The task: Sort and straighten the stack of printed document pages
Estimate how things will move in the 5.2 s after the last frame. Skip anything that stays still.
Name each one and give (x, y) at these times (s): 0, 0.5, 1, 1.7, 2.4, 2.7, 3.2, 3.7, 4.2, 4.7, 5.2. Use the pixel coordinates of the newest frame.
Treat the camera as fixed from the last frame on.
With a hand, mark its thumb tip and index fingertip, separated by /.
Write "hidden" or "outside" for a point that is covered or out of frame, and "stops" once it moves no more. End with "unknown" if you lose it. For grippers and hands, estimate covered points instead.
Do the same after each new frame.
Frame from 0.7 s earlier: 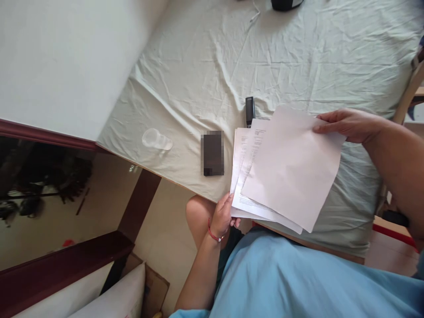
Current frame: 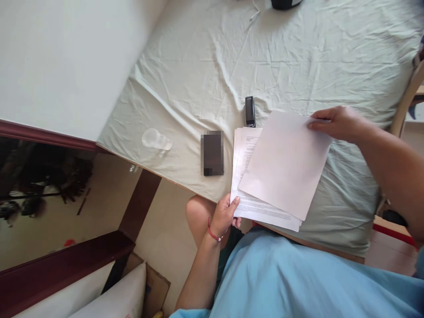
stack of white printed document pages: (280, 172) (285, 168) (291, 175) (282, 182) (275, 184) (274, 183) (270, 185) (273, 191) (275, 190) (288, 200) (287, 180)
left hand: (242, 195)/(242, 201) (240, 195)/(244, 200) (240, 196)/(243, 201) (241, 198)/(243, 204) (237, 197)/(246, 205) (241, 199)/(248, 193) (243, 203)/(242, 200) (251, 217)/(248, 213) (251, 216)/(253, 220) (258, 222)/(252, 224) (254, 171)/(252, 165)
right hand: (309, 126)/(310, 127) (326, 119)/(323, 116) (321, 129)/(315, 127) (296, 140)/(297, 141) (292, 141)/(292, 143) (293, 140)/(292, 142) (302, 145)/(301, 143) (301, 144)/(304, 144) (296, 139)/(290, 134) (302, 150)/(297, 151) (301, 142)/(293, 126)

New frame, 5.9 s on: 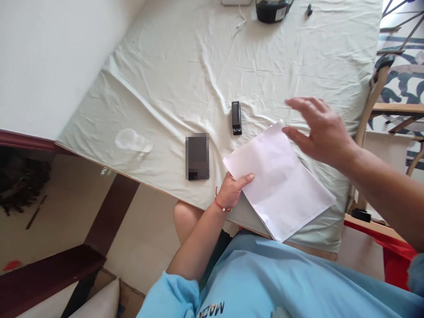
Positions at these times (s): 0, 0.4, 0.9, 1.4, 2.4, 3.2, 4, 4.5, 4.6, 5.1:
stack of white printed document pages: (278, 181) (286, 189) (285, 189) (281, 185) (275, 182) (279, 190) (285, 199) (275, 183) (273, 180) (270, 169)
left hand: (256, 173)/(249, 162) (260, 177)/(255, 166) (262, 179)/(264, 176) (255, 181)/(256, 172) (248, 169)/(250, 168) (248, 164)/(250, 162) (255, 179)/(265, 185) (248, 162)/(248, 171) (246, 160)/(244, 170) (242, 153)/(239, 158)
right hand: (279, 132)/(277, 106) (252, 157)/(251, 159) (253, 157)/(260, 163) (273, 146)/(269, 121) (284, 141)/(285, 129) (253, 143)/(252, 148) (263, 149)/(265, 156) (256, 137)/(255, 140) (255, 136)/(253, 139) (249, 127)/(249, 129)

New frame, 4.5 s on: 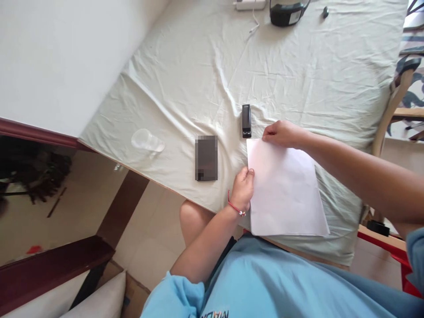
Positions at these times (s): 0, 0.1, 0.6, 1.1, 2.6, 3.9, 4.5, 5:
stack of white printed document pages: (284, 188) (282, 185) (279, 173) hidden (271, 193) (266, 196) (267, 193) (268, 193)
left hand: (257, 166)/(257, 175) (255, 164)/(252, 173) (251, 156)/(248, 161) unknown
right hand: (266, 141)/(265, 144) (265, 139)/(263, 142) (259, 130)/(258, 132) (259, 130)/(242, 129) (285, 145)/(284, 150) (282, 146)/(277, 147) (284, 144)/(279, 145) (282, 147)/(284, 146)

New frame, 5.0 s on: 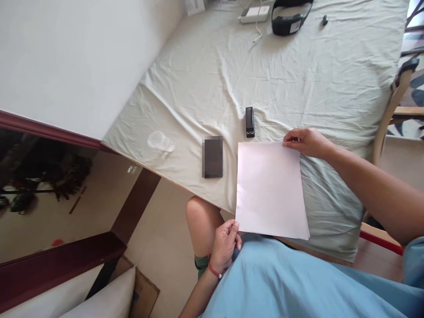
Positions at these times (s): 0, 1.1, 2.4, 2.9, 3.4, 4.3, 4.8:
stack of white printed document pages: (270, 188) (272, 184) (270, 181) (270, 181) (278, 199) (269, 181) (271, 182)
left hand: (242, 220)/(239, 232) (239, 211)/(241, 219) (239, 210)/(239, 216) stops
right hand: (284, 145)/(286, 144) (339, 183)/(324, 186) (290, 140)/(290, 142) (288, 136)/(288, 140) (355, 218)/(312, 204) (289, 140)/(286, 142) (292, 141)/(293, 144)

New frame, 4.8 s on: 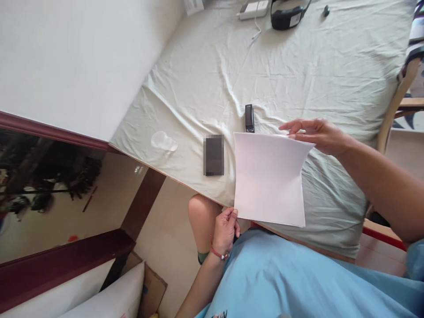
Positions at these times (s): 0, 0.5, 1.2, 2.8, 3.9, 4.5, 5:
stack of white printed document pages: (270, 179) (276, 192) (273, 182) (278, 193) (270, 195) (270, 195) (274, 189)
left hand: (240, 208)/(240, 213) (240, 207)/(240, 216) (240, 209)/(239, 215) (241, 222)/(235, 230) (239, 222)/(239, 231) (236, 224)/(233, 230) (254, 175)/(254, 172)
right hand: (290, 138)/(291, 141) (316, 198)/(304, 193) (282, 140)/(289, 139) unknown

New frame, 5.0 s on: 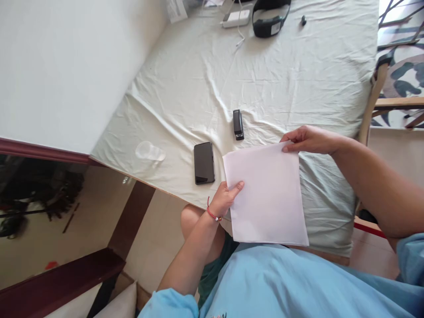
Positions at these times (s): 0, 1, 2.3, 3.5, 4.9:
stack of white printed document pages: (266, 194) (263, 177) (276, 198) (276, 201) (267, 175)
left hand: (246, 181)/(246, 177) (243, 165)/(243, 164) (256, 182)/(262, 184) (250, 177)/(260, 184) (241, 163)/(241, 171)
right hand: (282, 150)/(281, 152) (268, 138)/(269, 127) (273, 150)/(271, 156) (260, 152)/(265, 158) (249, 131)/(234, 129)

